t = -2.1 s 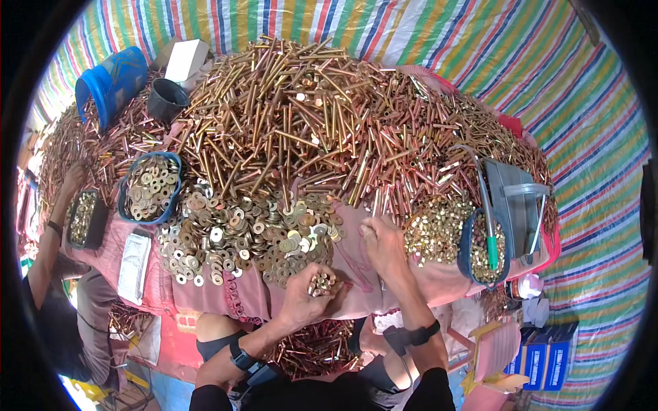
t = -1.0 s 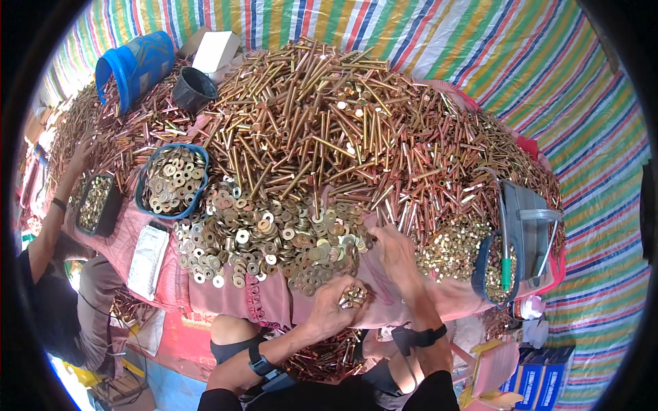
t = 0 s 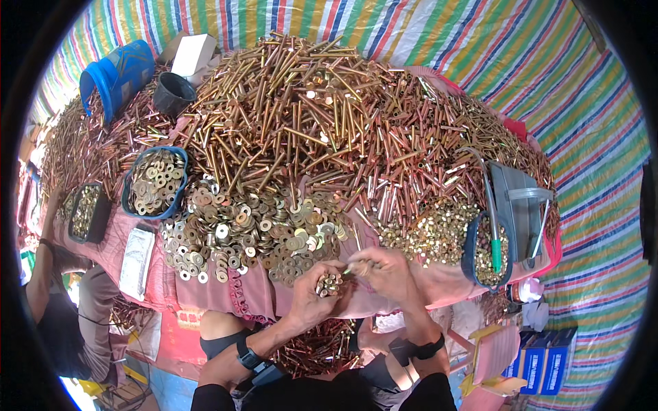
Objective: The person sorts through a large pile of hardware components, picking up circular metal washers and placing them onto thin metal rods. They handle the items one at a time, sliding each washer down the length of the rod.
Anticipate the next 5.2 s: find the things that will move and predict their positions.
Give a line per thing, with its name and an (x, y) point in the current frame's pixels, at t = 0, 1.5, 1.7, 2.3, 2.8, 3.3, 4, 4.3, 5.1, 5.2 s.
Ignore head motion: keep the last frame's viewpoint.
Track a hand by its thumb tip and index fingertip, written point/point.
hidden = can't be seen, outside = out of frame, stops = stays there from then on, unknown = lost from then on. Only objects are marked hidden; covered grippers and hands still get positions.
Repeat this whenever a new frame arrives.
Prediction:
copper-colored metal sleeve: (358, 238) (358, 238) (358, 237) (366, 258) (365, 265) (343, 286) (345, 282) stops
right hand: (349, 267)/(349, 259) (359, 246)/(369, 246) (357, 242)/(368, 240) (368, 257)/(378, 231) (363, 265)/(376, 238) (349, 277)/(349, 264) (365, 242)/(367, 239) (377, 228)/(378, 223) (375, 251)/(366, 239) (372, 260)/(362, 248)

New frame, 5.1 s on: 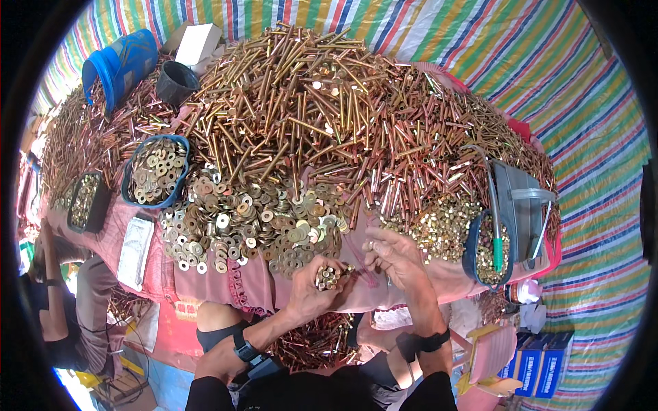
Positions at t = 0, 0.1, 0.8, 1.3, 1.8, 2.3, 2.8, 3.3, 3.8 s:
copper-colored metal sleeve: (345, 272) (345, 272) hidden hidden hidden hidden hidden (360, 283) hidden
small brass nut: (369, 246) (367, 252) (351, 267) (353, 271) (352, 274) (355, 272) (355, 274) hidden hidden
right hand: (377, 245)/(368, 233) (374, 254)/(364, 242) (354, 273)/(356, 259) (355, 274)/(355, 263) (346, 280)/(356, 270) (347, 280)/(356, 268) (344, 285)/(362, 278) (360, 266)/(361, 262) (356, 223)/(362, 223)

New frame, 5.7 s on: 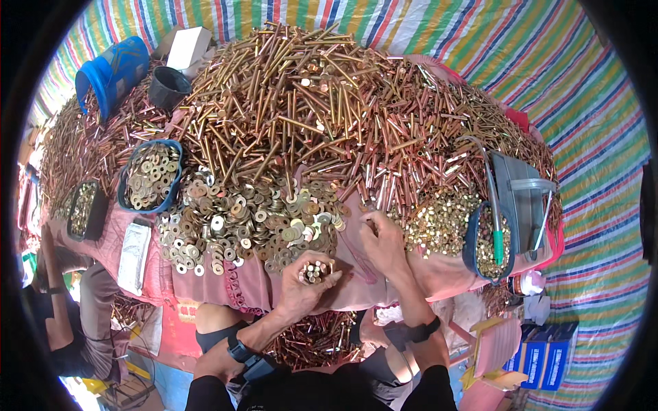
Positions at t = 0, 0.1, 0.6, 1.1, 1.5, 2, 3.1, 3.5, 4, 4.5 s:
bundle of metal bolts: (314, 272) (315, 273) (323, 278) (325, 273) (326, 273) (326, 273) (328, 275) (311, 272) (319, 272) (326, 272)
copper-colored metal sleeve: (370, 225) (371, 223) (374, 216) (376, 238) (378, 260) (364, 258) (347, 270) stops
round metal washer: hidden hidden (356, 213) (362, 259) (349, 267) (345, 270) hidden hidden hidden hidden
right hand: (363, 228)/(364, 222) (354, 218)/(354, 207) (360, 213)/(360, 211) (366, 254)/(366, 258) (360, 257)/(360, 262) (390, 227)/(368, 229) (349, 263)/(353, 247) (345, 268)/(349, 254) (338, 273)/(341, 260) (380, 223)/(384, 218)

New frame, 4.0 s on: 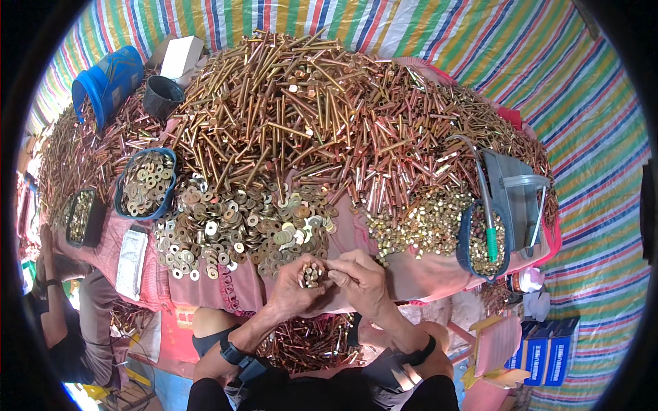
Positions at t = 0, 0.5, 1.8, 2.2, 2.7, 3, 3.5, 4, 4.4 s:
small brass nut: hidden hidden hidden hidden (361, 247) (346, 268) (340, 271) stops
right hand: (330, 275)/(332, 262) (371, 225)/(375, 219) (378, 223)/(375, 224) (375, 225)/(377, 224) (365, 249)/(356, 239) (350, 273)/(344, 258) (342, 278)/(343, 266) (341, 279)/(342, 266) (336, 282)/(342, 267)

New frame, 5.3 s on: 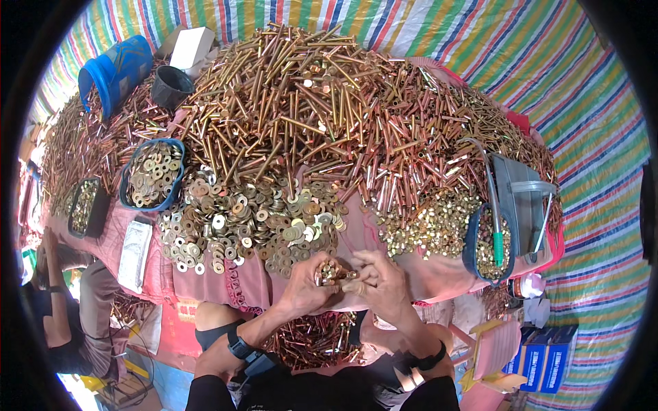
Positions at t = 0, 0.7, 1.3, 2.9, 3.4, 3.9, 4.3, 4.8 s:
bundle of metal bolts: (328, 273) (317, 262) (324, 274) (328, 276) (325, 274) (321, 270) stops
copper-colored metal sleeve: hidden hidden hidden hidden (371, 226) (367, 252) (378, 243) (357, 255)
left hand: (342, 284)/(339, 272) (338, 265)/(331, 254) (333, 278)/(337, 255) (342, 278)/(337, 270) (338, 279)/(336, 269) (336, 275)/(332, 265) (336, 275)/(331, 264) (332, 279)/(332, 266)
right hand: (342, 285)/(354, 274) (353, 270)/(353, 270) (362, 212)/(371, 211) (370, 198)/(366, 184) (381, 211)/(383, 206) (373, 258)/(376, 246) (376, 246)/(392, 219) (351, 261)/(364, 234)

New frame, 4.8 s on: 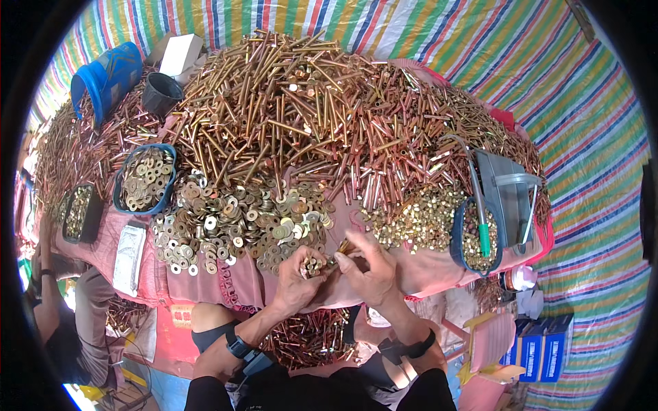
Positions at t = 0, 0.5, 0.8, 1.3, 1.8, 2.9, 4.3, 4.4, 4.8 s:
copper-colored metal sleeve: (344, 250) (329, 264) (331, 263) (330, 265) (332, 264) hidden (339, 268) hidden hidden
small brass nut: hidden hidden hidden hidden (356, 231) (336, 261) (348, 266) hidden hidden
right hand: (340, 256)/(350, 229) (353, 244)/(353, 236) (373, 222)/(372, 215) (370, 221)/(367, 213) (358, 235)/(354, 227) (343, 264)/(338, 254) (335, 277)/(341, 264) (334, 273)/(340, 263) (344, 254)/(344, 256)

